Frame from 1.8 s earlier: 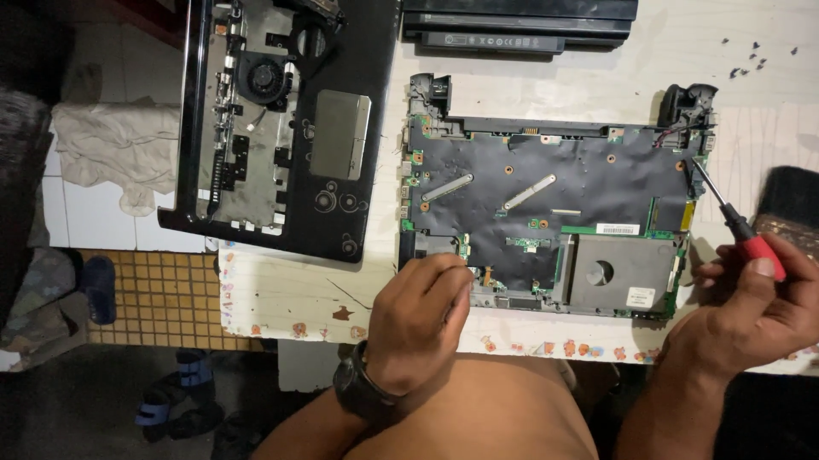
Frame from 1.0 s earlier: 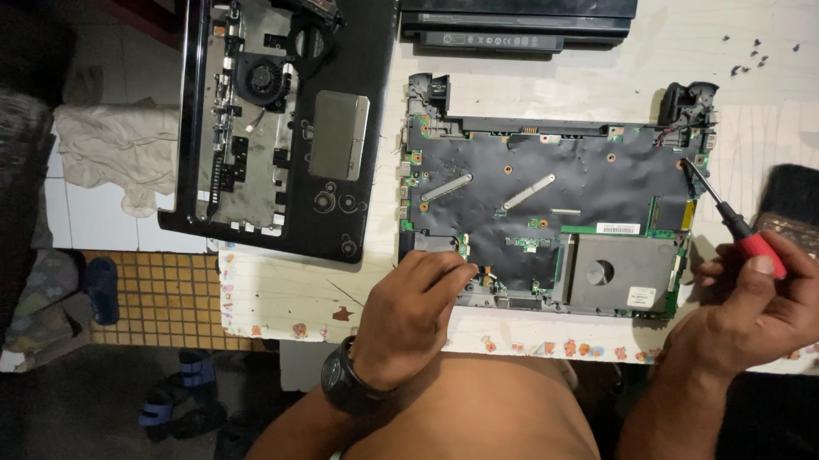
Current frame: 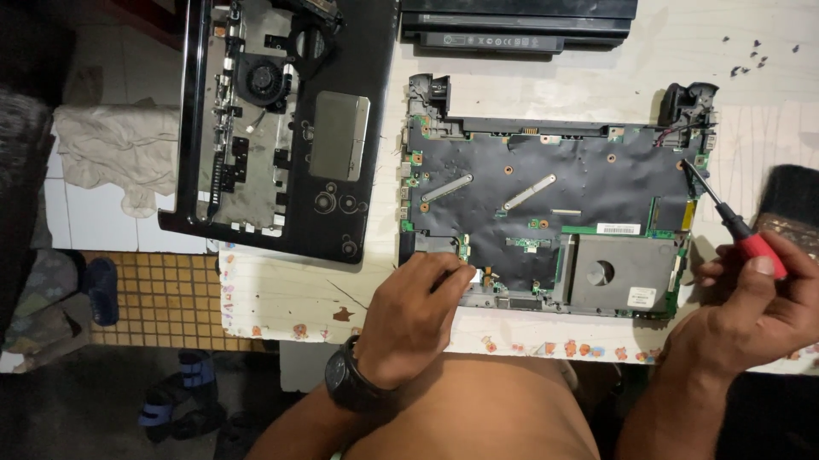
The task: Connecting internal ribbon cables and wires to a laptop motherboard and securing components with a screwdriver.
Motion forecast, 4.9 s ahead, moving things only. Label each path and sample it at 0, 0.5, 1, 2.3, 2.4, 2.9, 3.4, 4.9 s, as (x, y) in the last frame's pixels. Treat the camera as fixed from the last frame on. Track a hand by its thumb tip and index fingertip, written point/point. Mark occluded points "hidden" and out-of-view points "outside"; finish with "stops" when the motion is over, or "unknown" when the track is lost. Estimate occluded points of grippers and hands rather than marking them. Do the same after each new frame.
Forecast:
left hand: (455, 279)/(467, 272) (446, 281)/(467, 273) (447, 281)/(461, 276) (458, 282)/(451, 278) stops

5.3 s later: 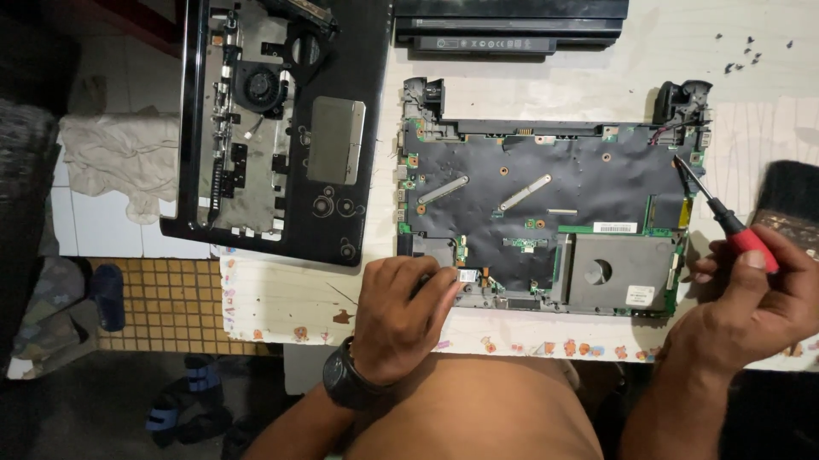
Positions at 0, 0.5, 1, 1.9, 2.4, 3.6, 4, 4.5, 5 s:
red-handled screwdriver: (727, 220) (728, 221) (726, 220) (728, 220) (727, 220) (738, 223) (765, 226) (796, 169) (794, 133)
left hand: (457, 279)/(451, 274) (458, 278)/(450, 280) (454, 283)/(466, 279) (457, 280)/(467, 277) (441, 296)/(457, 283) (457, 306)/(464, 281) stops
right hand: (754, 253)/(757, 234) (753, 253)/(757, 237) (753, 253)/(755, 236) (754, 253)/(755, 234) (753, 252)/(755, 235) (767, 257)/(774, 241) (797, 263)/(801, 243) outside (809, 159)/outside

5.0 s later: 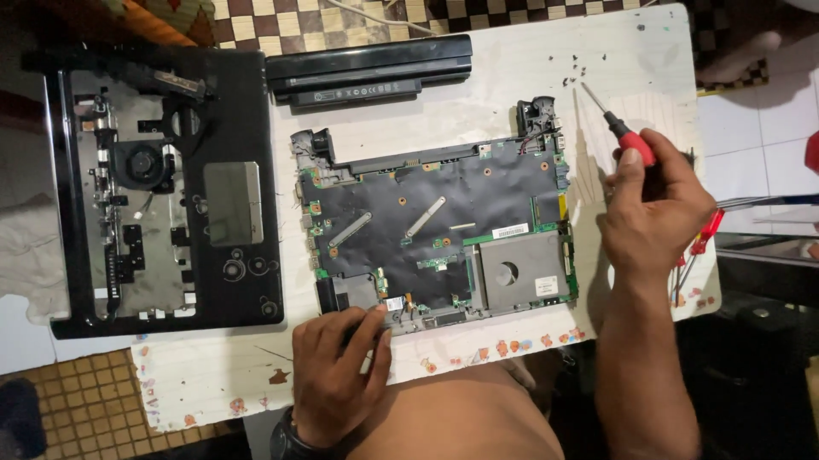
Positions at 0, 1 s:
right hand: (633, 146)/(641, 131) (647, 165)/(657, 143)

